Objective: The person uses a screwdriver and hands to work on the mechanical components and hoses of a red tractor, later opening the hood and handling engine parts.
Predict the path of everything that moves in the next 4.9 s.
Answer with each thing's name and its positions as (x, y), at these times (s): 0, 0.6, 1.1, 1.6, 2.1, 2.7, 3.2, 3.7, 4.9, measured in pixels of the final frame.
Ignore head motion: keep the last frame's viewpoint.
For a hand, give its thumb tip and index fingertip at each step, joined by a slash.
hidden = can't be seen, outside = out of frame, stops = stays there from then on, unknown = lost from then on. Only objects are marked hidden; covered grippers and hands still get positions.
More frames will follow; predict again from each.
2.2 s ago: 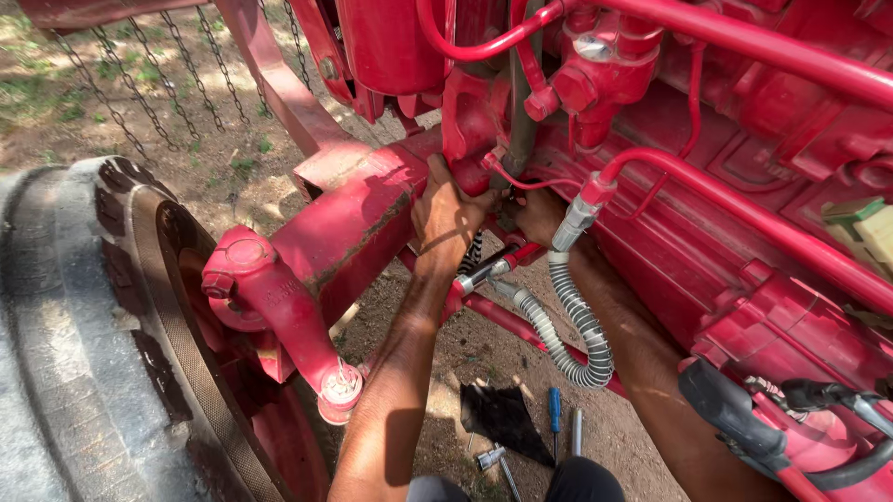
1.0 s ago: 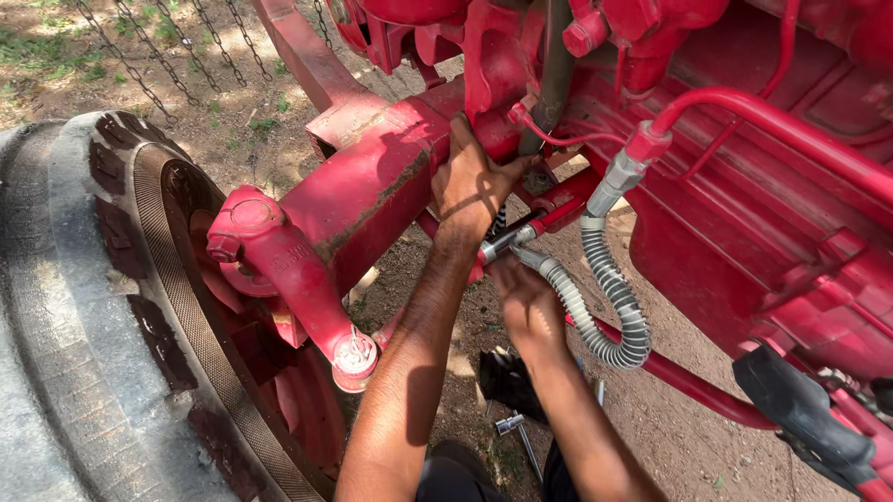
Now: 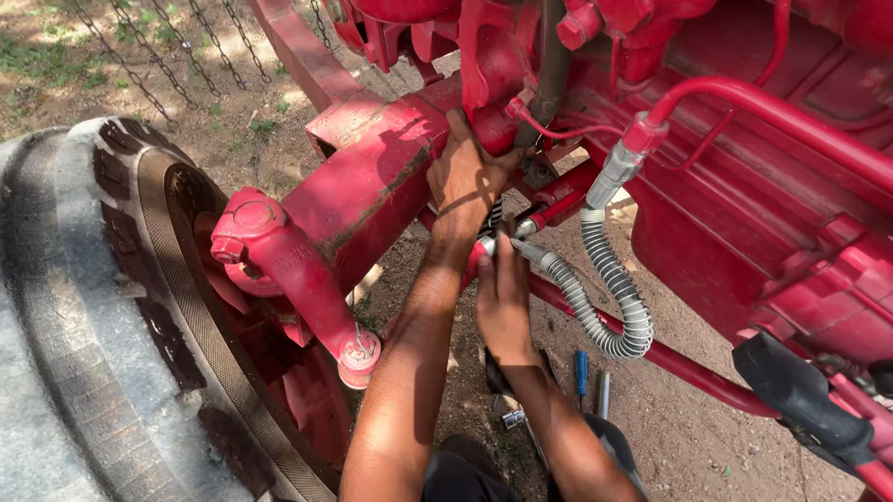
black-and-white striped rag: (494, 216) hidden hidden hidden hidden hidden (535, 81) (558, 92) (524, 206)
left hand: (531, 152)/(464, 127) (535, 139)/(467, 119) (523, 127)/(459, 118) (557, 162)/(474, 128) (551, 164)/(474, 133) (533, 146)/(468, 124) (555, 106)/(536, 93) (575, 135)/(576, 108) (516, 176)/(504, 168)
right hand: (489, 255)/(500, 229) (460, 194)/(511, 155) (459, 181)/(508, 150) (470, 177)/(482, 156) (465, 180)/(484, 156) (454, 186)/(476, 154) (489, 317)/(500, 291) (484, 346)/(476, 336) (526, 169)/(523, 162)

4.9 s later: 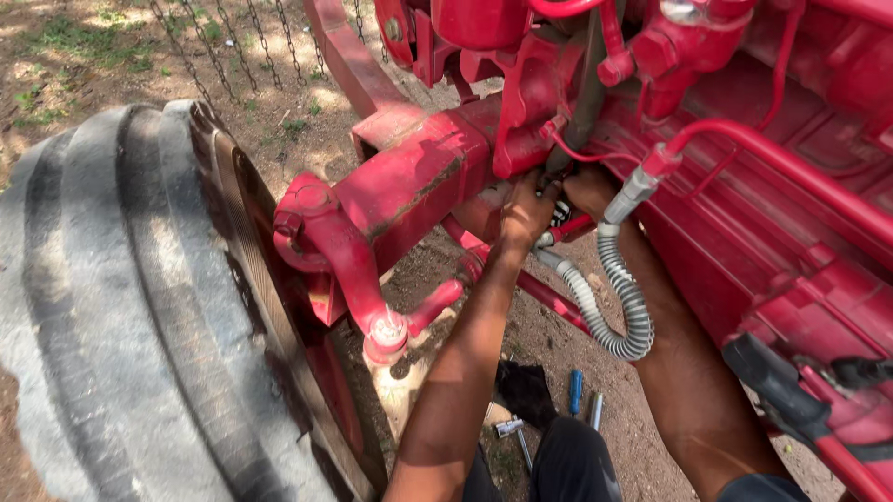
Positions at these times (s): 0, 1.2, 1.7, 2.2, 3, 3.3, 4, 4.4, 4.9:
black-and-white striped rag: (558, 213) (556, 267) hidden hidden hidden hidden hidden hidden hidden
grey rubber hose with clamp: (587, 98) (587, 98) (587, 98) (587, 98) (587, 98) (587, 98) (706, 17) (710, 32) (711, 59)
left hand: (556, 184)/(544, 174) (526, 258)/(534, 250) (550, 456)/(516, 367) unknown
right hand: (561, 177)/(558, 169) (558, 180)/(563, 158) (758, 310)/(655, 251) unknown

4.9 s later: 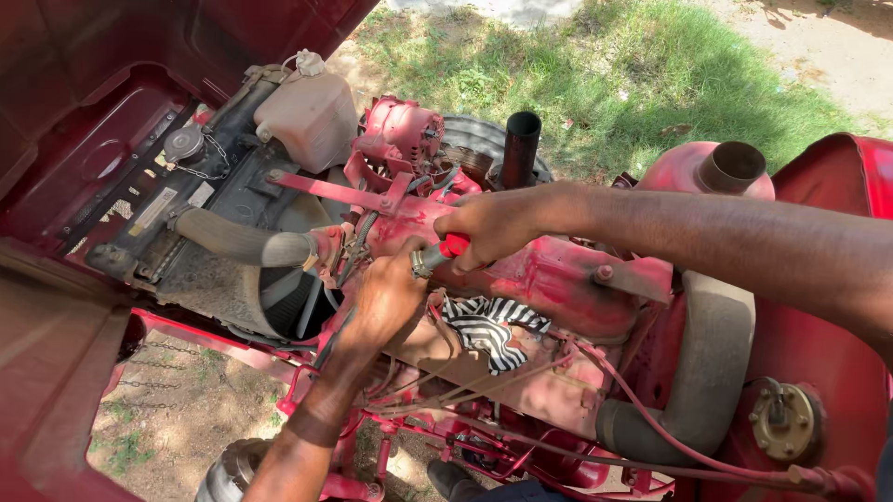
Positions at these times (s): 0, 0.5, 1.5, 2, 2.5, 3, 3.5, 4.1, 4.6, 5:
grey rubber hose with clamp: (424, 261) (439, 261) (440, 264) (442, 272) (440, 272) (433, 276) (438, 275) (436, 268) (429, 265) (421, 279)
red breather cap: (455, 245) (473, 247) (474, 245) (476, 253) (474, 254) (469, 257) (469, 257) (477, 242) (473, 246) (470, 257)
left hand: (423, 266)/(425, 246) (442, 269)/(435, 250) (439, 269)/(439, 253) (435, 282)/(441, 264) (453, 283)/(442, 271) (444, 279)/(432, 268) (445, 286)/(439, 271) (437, 274)/(432, 260) (439, 268)/(432, 253) (429, 284)/(424, 261)
right hand: (461, 274)/(458, 243) (476, 273)/(465, 244) (486, 273)/(467, 233) (490, 278)/(471, 239) (488, 281)/(464, 235) (478, 282)/(465, 244) (484, 280)/(457, 239) (482, 268)/(471, 232) (486, 267)/(465, 228) (481, 268)/(462, 223)

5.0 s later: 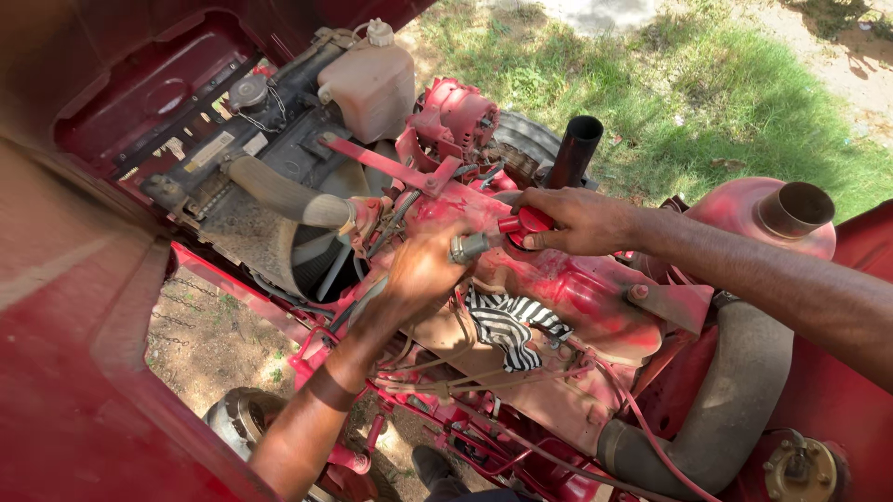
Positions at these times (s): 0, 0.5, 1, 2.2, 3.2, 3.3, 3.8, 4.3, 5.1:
black-and-white striped rag: (512, 326) (512, 326) (512, 326) (482, 367) outside outside hidden hidden hidden
grey rubber hose with clamp: (466, 248) (411, 279) (282, 342) (356, 329) hidden hidden hidden hidden hidden
red breather cap: (532, 223) (476, 208) (439, 213) hidden hidden hidden hidden hidden hidden
left hand: (473, 254)/(471, 232) (420, 298)/(419, 269) (319, 339)/(318, 329) (350, 348)/(345, 324) outside outside outside outside outside
right hand: (527, 247)/(512, 201) (466, 234)/(480, 198) (439, 248)/(447, 185) (500, 380)/(511, 364) outside outside outside outside outside

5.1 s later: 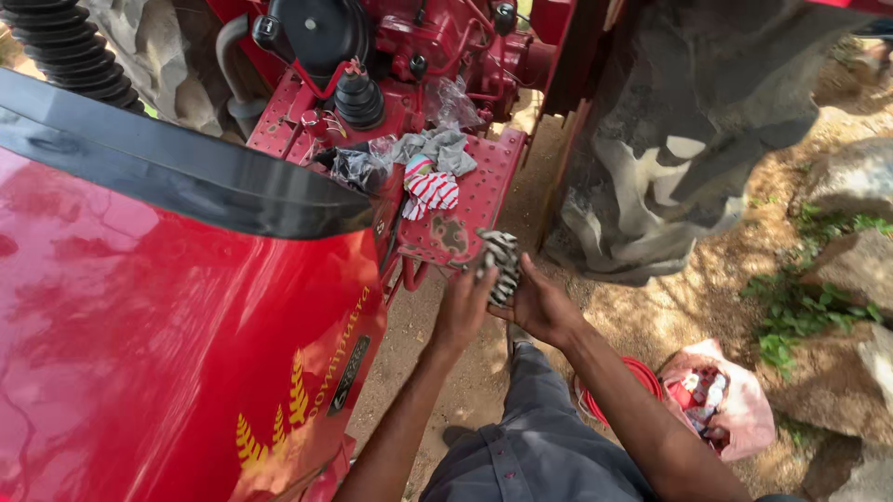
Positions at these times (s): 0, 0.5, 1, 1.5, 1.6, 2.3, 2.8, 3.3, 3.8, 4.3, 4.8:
black-and-white striped rag: (498, 265) (489, 185) (505, 176) (532, 159) stops
light grey rag: (435, 149) (435, 149) (477, 172) (483, 190) (498, 139) (421, 126) (483, 150) (479, 134) (442, 177) (470, 173) (451, 161)
left hand: (472, 261)/(480, 246) (452, 237)/(443, 228) (457, 203)/(447, 195) (477, 192)/(456, 177) (499, 186)/(482, 169) (414, 136)/(413, 121) (445, 133)/(446, 131) (465, 162)/(491, 146) (456, 199)/(460, 179) (501, 207)/(467, 176) (501, 190)/(484, 174)
right hand: (524, 259)/(491, 263) (480, 175)/(484, 152) (482, 164)/(466, 179) (477, 173)/(463, 167) (478, 133)/(462, 134) (478, 135)/(433, 157) (488, 154)/(462, 173) (478, 117)/(467, 116) (456, 173)/(433, 166) (448, 160)/(443, 166) (439, 159)/(431, 159)

